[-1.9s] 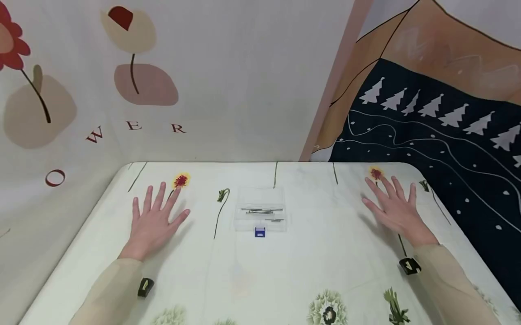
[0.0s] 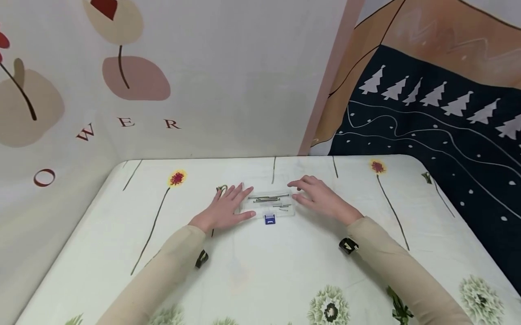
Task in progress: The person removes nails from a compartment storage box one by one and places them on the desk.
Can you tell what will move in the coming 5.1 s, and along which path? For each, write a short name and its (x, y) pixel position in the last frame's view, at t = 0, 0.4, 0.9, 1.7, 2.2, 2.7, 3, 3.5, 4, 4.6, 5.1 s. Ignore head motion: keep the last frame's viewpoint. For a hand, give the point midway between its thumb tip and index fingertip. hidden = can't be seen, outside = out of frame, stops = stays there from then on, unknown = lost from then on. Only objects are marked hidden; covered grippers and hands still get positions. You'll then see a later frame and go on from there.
metal nail: hidden hidden hidden hidden (280, 199) (286, 196) (286, 196) (291, 196) (298, 195) (311, 192) (320, 193)
right hand: (283, 192) (277, 200) (275, 203) (274, 204) (276, 201) (279, 196) (282, 194) (292, 194) (299, 194) (312, 190) (321, 190)

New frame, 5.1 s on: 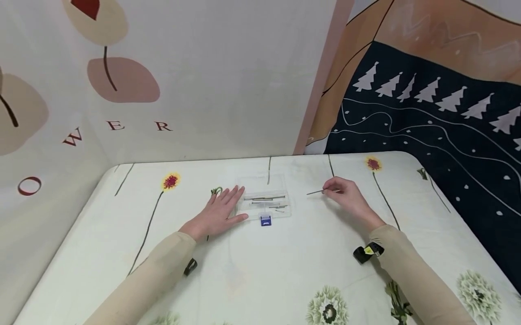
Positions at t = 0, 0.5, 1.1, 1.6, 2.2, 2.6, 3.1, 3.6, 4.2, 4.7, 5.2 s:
metal nail: (316, 192) (325, 192) (329, 192) (331, 199) stops
right hand: (317, 190) (327, 190) (332, 190) (332, 189) (318, 188) (302, 188) (289, 190) (276, 189) (272, 202) stops

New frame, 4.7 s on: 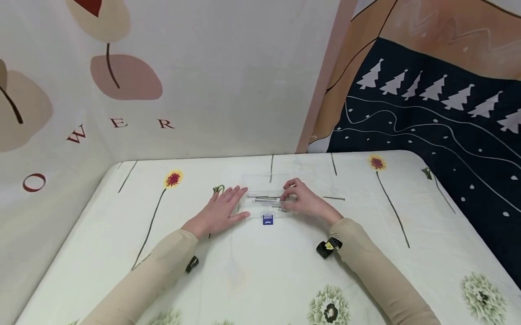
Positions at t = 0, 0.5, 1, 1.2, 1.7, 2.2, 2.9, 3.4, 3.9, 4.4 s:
metal nail: hidden (277, 198) (278, 199) (281, 200) (287, 194) (295, 191) (309, 190) (326, 199) (340, 198) (345, 197)
right hand: (275, 205) (275, 204) (275, 202) (276, 201) (287, 188) (295, 187) (311, 185) (329, 193) (344, 195) (349, 196)

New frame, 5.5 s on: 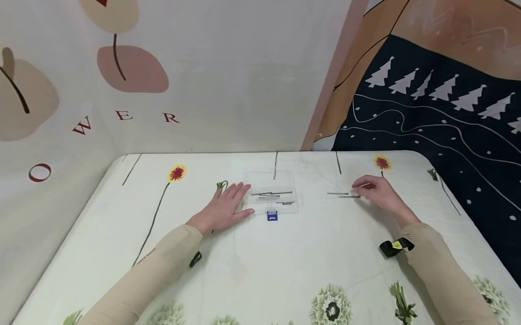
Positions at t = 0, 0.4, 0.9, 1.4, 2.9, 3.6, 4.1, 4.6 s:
right hand: (348, 188) (340, 189) (327, 190) (312, 187) (272, 196) (271, 202) (272, 201) (274, 197)

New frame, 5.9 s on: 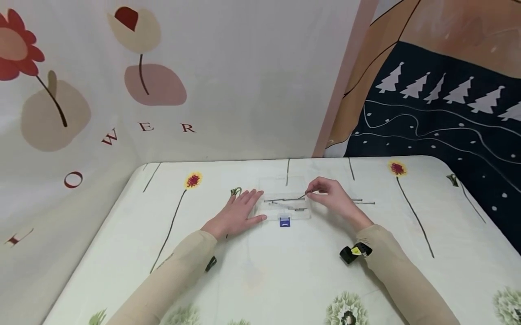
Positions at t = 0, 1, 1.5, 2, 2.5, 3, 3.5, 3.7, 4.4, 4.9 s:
metal nail: (304, 196) (329, 198) (350, 201) (362, 204) stops
right hand: (300, 192) (326, 196) (347, 199) (363, 203) (364, 199) (350, 196) (332, 198) (325, 198) (302, 199) (289, 200)

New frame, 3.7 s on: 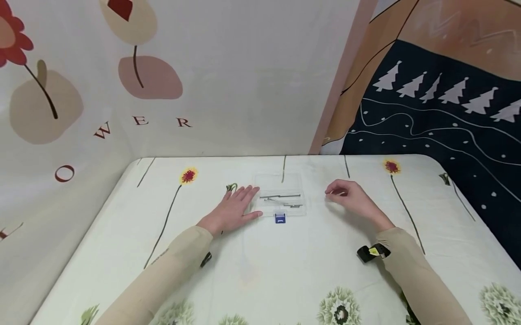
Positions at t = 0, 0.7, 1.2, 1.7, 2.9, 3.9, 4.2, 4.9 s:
metal nail: (274, 200) (274, 200) (274, 200) (274, 200) hidden (276, 202) (278, 200) (286, 198)
right hand: (320, 195) (298, 196) (285, 197) (273, 197) (261, 203) (265, 202) (266, 201) (270, 200)

